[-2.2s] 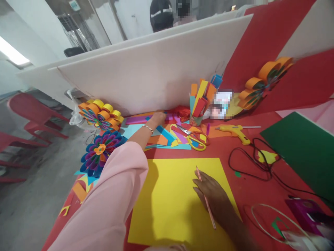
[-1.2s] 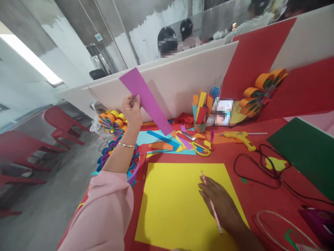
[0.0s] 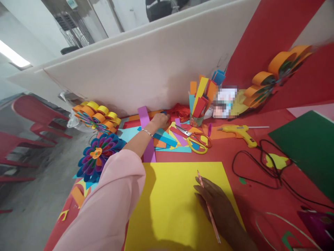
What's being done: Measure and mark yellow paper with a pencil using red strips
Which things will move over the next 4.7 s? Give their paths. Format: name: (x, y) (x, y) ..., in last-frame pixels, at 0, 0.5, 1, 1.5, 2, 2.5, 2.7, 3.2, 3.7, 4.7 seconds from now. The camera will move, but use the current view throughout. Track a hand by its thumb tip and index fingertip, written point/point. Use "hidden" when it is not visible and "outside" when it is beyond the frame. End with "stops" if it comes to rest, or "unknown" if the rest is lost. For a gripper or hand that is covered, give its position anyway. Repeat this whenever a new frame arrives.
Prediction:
pink pencil: (209, 206) (211, 208) (248, 240) outside outside (200, 238) (198, 237) (215, 243) (215, 239) (213, 239)
purple paper strip: (146, 131) (146, 131) (146, 131) (146, 131) (147, 135) (148, 128) (152, 125) stops
long red paper strip: hidden (138, 93) (167, 129) (253, 238) (179, 216) (180, 216) (179, 219) (182, 198) (188, 188) (198, 187)
left hand: (168, 122)/(169, 119) (131, 95)/(130, 101) unknown
right hand: (200, 194)/(195, 188) (201, 194)/(196, 189) (215, 214)/(220, 205) (245, 238)/outside (210, 222)/(218, 229) (190, 224)/(191, 221) (190, 222)/(191, 219) (205, 227)/(207, 222) stops

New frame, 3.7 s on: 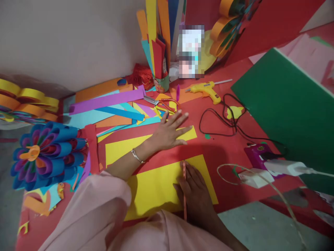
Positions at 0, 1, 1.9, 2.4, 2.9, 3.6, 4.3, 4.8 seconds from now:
pink pencil: (185, 190) (183, 190) (184, 175) (184, 162) (184, 162) (196, 156) (218, 154) (222, 166)
long red paper strip: (159, 158) (168, 154) (152, 159) (152, 151) (151, 147) (152, 148) (151, 148) (160, 148)
left hand: (187, 146)/(191, 128) (183, 171)/(192, 147) (155, 167)/(154, 151) (153, 160)/(155, 148) (150, 155)/(154, 147) (151, 154)/(146, 142) (151, 154)/(147, 139) (143, 156)/(142, 144)
right hand: (177, 183)/(177, 180) (177, 183)/(177, 181) (175, 169)/(176, 163) (178, 155)/(178, 151) (178, 155)/(178, 151) (187, 149)/(190, 146) (199, 143)/(205, 140) (203, 148)/(211, 155)

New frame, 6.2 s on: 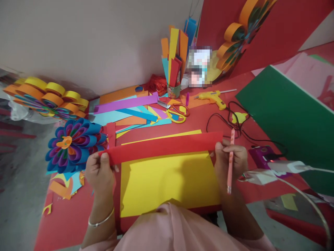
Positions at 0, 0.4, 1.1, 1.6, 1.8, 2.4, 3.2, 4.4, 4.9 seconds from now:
pink pencil: (231, 160) (235, 160) (218, 168) (208, 161) (204, 152) (197, 161) (201, 169) stops
long red paper strip: (163, 146) (172, 148) (166, 157) (161, 157) (159, 157) (160, 158) (160, 157) (163, 156) (164, 155)
left hand: (107, 151)/(107, 155) (118, 162)/(117, 159) (132, 184)/(134, 174) (180, 180)/(182, 162) (179, 182)/(181, 164) (179, 180)/(182, 165) (180, 182)/(183, 164) (182, 154)/(185, 129) (160, 163)/(164, 138)
right hand: (217, 145)/(225, 151) (217, 144)/(224, 151) (209, 157)/(209, 158) (200, 154)/(201, 153) (196, 149)/(198, 147) (191, 154)/(193, 150) (195, 163)/(193, 160) stops

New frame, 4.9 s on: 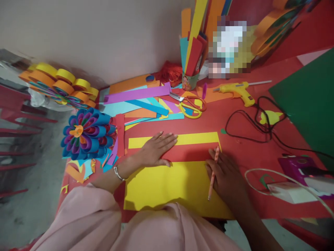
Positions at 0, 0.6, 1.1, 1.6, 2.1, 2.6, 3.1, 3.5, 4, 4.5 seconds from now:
pink pencil: (213, 174) (211, 172) (209, 160) (207, 160) (207, 161) (210, 161) (210, 160) (210, 161) (211, 161) (213, 160)
long red paper strip: (173, 153) (172, 150) (174, 146) (170, 145) (169, 144) (169, 144) (169, 144) (169, 145) (171, 144) (178, 144)
left hand: (169, 161)/(174, 135) (180, 193)/(177, 161) (175, 168)/(178, 155) (173, 165)/(173, 150) (173, 164)/(174, 149) (173, 163)/(174, 148) (173, 164)/(175, 147) (173, 163)/(174, 148) (174, 165)/(174, 148) (175, 168)/(172, 150)
right hand: (207, 167)/(206, 163) (206, 164)/(205, 158) (203, 156)/(205, 149) (203, 155)/(203, 148) (203, 156)/(202, 147) (207, 156)/(205, 148) (207, 155)/(206, 147) (207, 155)/(206, 148) (207, 156)/(206, 148) (204, 156)/(206, 149)

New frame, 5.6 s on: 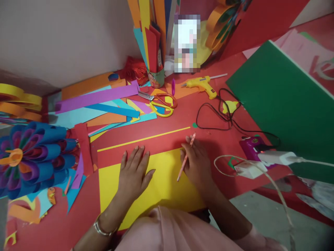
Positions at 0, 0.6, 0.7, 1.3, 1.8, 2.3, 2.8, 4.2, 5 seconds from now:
pink pencil: (186, 157) (186, 157) (187, 158) (189, 167) (186, 165) (188, 162) (189, 163) (187, 165) (209, 141)
long red paper strip: (145, 148) (144, 148) (145, 148) (144, 149) (144, 149) (154, 147) (154, 148) (144, 149) (145, 150)
left hand: (151, 168)/(150, 152) (151, 168)/(150, 152) (151, 168)/(150, 152) (151, 169)/(150, 152) (151, 168)/(150, 152) (154, 172)/(149, 154) (153, 172)/(149, 155) (178, 150)/(185, 146) (178, 147)/(184, 142)
right hand: (184, 153)/(181, 146) (184, 153)/(181, 146) (184, 153)/(181, 146) (186, 159)/(184, 154) (183, 159)/(182, 153) (183, 162)/(182, 152) (181, 159)/(183, 151) (183, 158)/(182, 152) (192, 128)/(190, 130)

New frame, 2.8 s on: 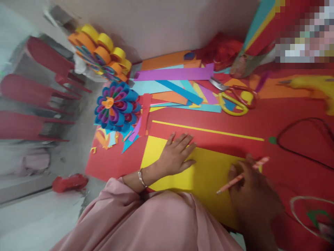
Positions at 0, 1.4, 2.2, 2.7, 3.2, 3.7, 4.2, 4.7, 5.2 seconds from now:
pink pencil: (242, 176) (237, 176) (298, 167) stops
long red paper strip: (202, 140) (195, 137) stops
left hand: (193, 162)/(195, 144) (238, 156)/(248, 156) (235, 152)/(246, 151) (234, 151)/(252, 150) (234, 151)/(253, 149) (234, 151)/(247, 149) (234, 150)/(249, 150) (236, 151)/(249, 150) (238, 152)/(248, 150)
right hand: (231, 166)/(237, 159) (236, 167)/(236, 160) (276, 140)/(265, 141) (273, 142)/(266, 144) (270, 142)/(263, 145) stops

